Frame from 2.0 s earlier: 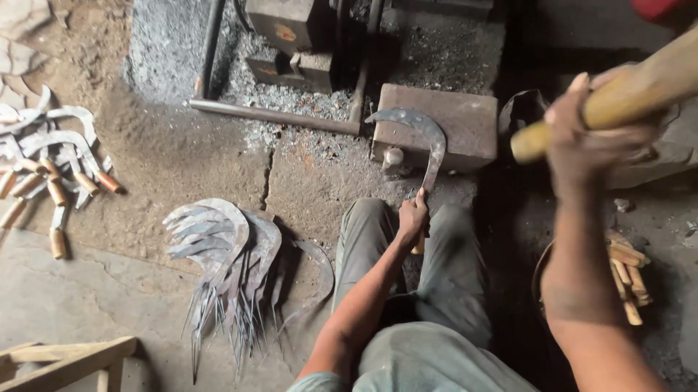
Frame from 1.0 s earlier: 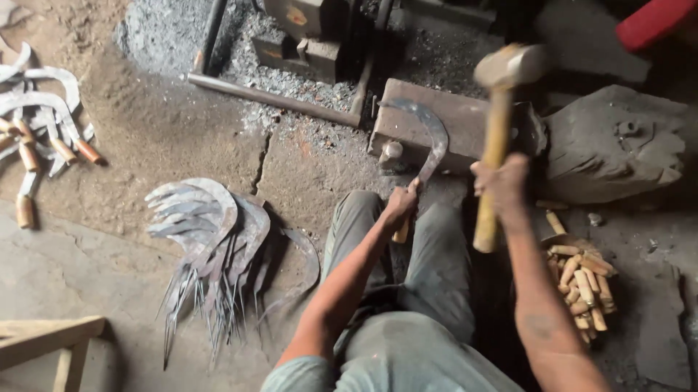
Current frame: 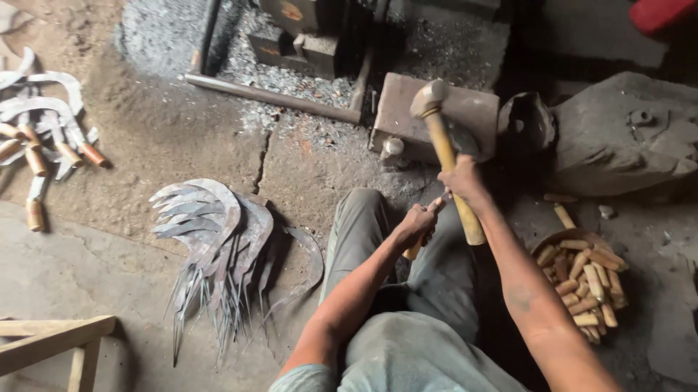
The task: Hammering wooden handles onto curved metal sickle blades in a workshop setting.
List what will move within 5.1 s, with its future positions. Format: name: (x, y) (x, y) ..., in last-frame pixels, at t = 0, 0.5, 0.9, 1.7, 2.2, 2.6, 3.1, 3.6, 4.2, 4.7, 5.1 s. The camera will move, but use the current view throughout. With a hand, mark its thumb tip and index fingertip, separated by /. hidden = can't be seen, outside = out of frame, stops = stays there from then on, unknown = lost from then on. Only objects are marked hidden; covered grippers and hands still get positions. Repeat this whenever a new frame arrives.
wooden-handled hammer: (444, 147) (461, 156) (457, 153) (490, 203) (471, 169) (470, 176) (512, 159) (491, 110) (513, 105) (485, 162) (502, 156)
sickle with wooden handle: (468, 149) (323, 155) (51, 119) hidden hidden hidden hidden hidden hidden hidden hidden
curved sickle blade: (315, 267) (315, 267) (315, 267) (315, 267) (310, 251) (345, 171) (440, 145) (443, 142) (455, 153) (432, 138) (456, 120)
left hand: (442, 198)/(433, 224) (345, 203)/(345, 223) (83, 138)/(75, 163) (297, 282)/(296, 281) (308, 297)/(299, 306) (329, 229)/(332, 232) (428, 176)/(433, 194) (428, 173)/(429, 185) (434, 185)/(431, 205) (417, 183)/(414, 204) (424, 170)/(428, 191)
right hand: (446, 167)/(454, 169) (446, 182)/(454, 185) (444, 187)/(459, 187) (476, 185)/(479, 190) (458, 187)/(474, 180) (465, 193)/(457, 193) (489, 195)/(494, 192) (505, 146)/(496, 139) (476, 153)/(485, 157) (469, 179)/(472, 184) (448, 166)/(446, 155)

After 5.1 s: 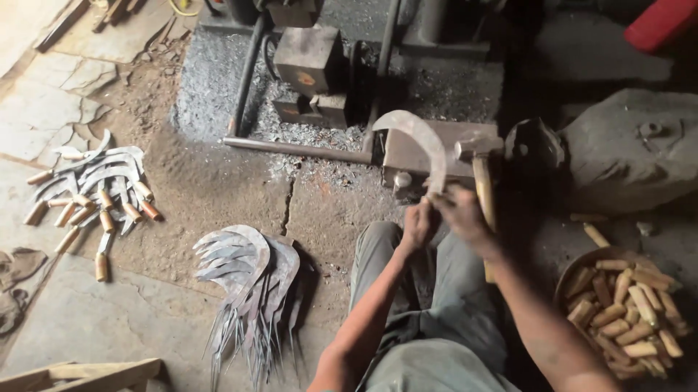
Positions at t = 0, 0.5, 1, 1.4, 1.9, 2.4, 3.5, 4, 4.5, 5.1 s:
wooden-handled hammer: (482, 180) (482, 180) (476, 196) (480, 170) (442, 179) (505, 168) (501, 187) stops
curved sickle blade: (433, 150) (440, 193) (407, 179) (410, 172) (405, 176) (395, 180) (326, 223) (340, 197) (382, 214) (458, 265)
short wooden handle: hidden hidden hidden hidden hidden hidden hidden (590, 327) (621, 259) (632, 222)
left hand: (423, 200)/(431, 219) (420, 205)/(418, 201) (392, 198)/(393, 205) (394, 193)/(395, 205) (396, 192)/(395, 204) (375, 201)/(373, 200) (295, 259)/(303, 251) (311, 248)/(314, 249) (344, 253)/(346, 250) (413, 281)/(419, 280)
right hand: (439, 192)/(439, 183) (465, 195)/(470, 187) (474, 192)/(475, 186) (463, 186)/(468, 191) (441, 182)/(445, 185) (487, 187)/(499, 191) (494, 214)/(499, 227) (575, 316)/(587, 320) (644, 263)/(638, 256) (691, 193)/(673, 203)

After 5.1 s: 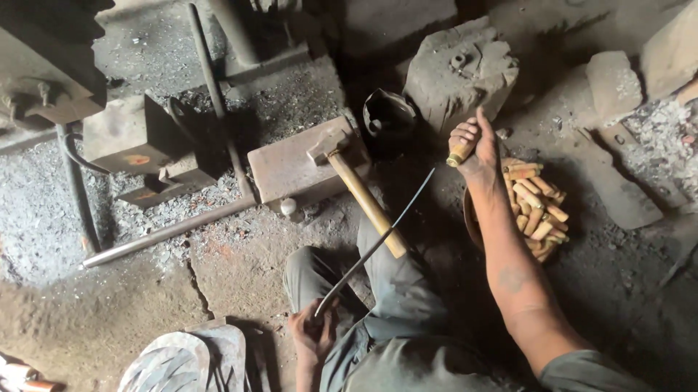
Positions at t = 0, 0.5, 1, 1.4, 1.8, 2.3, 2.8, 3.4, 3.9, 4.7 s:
wooden-handled hammer: (351, 180) (351, 180) (351, 180) (351, 180) (351, 180) (351, 180) (357, 175) (354, 179) (318, 185) (427, 227)
curved sickle blade: (360, 264) (364, 260) (368, 259) (368, 259) (356, 262) (252, 268) (262, 240) (220, 250) (239, 251) (280, 276)
short wooden handle: (461, 149) (449, 155) (443, 154) (435, 157) (383, 180) (266, 234) (254, 219) (211, 230) (230, 226) (246, 182)
left hand: (329, 306)/(334, 301) (333, 306)/(336, 298) (342, 317)/(342, 300) (344, 311)/(344, 297) (346, 293)/(352, 293) (293, 252)/(284, 244) (303, 192)/(299, 196) (275, 185)/(274, 204) (284, 182)/(284, 192) (281, 157)/(297, 162)
right hand: (483, 108)/(477, 122) (468, 113)/(464, 125) (467, 114)/(460, 131) (451, 117)/(449, 133) (395, 128)/(402, 146) (308, 173)/(324, 179) (344, 196)/(349, 178) (324, 168)/(325, 171) (280, 205)/(294, 198) (394, 253)/(398, 246)

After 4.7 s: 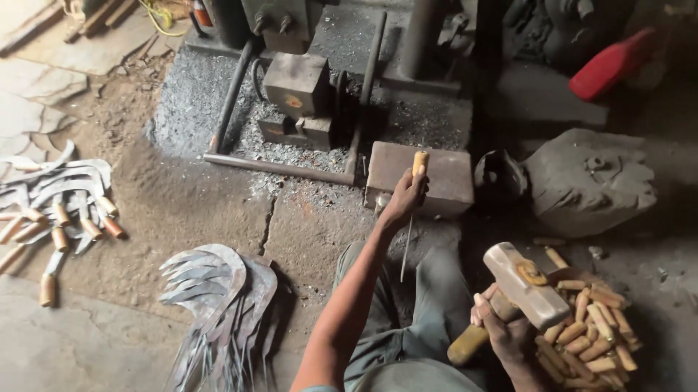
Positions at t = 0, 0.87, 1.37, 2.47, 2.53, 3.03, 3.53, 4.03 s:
wooden-handled hammer: (510, 299) (529, 365) (557, 354) hidden hidden (518, 369) (542, 346) (609, 347)
curved sickle blade: (407, 245) (420, 297) (423, 302) (412, 298) stops
short wooden handle: (419, 166) (423, 222) (423, 224) (413, 231) stops
small metal chisel: hidden hidden hidden hidden hidden (252, 283) (366, 189) (428, 185)
left hand: (421, 168)/(426, 180) (432, 221)/(428, 236) (430, 224)/(423, 241) (256, 269)/(239, 285) (258, 269)/(240, 282) (263, 287)/(256, 290) (356, 193)/(361, 188) (429, 192)/(422, 189)
right hand: (477, 298)/(485, 294) (550, 346)/(549, 340) (510, 342)/(523, 338) unknown

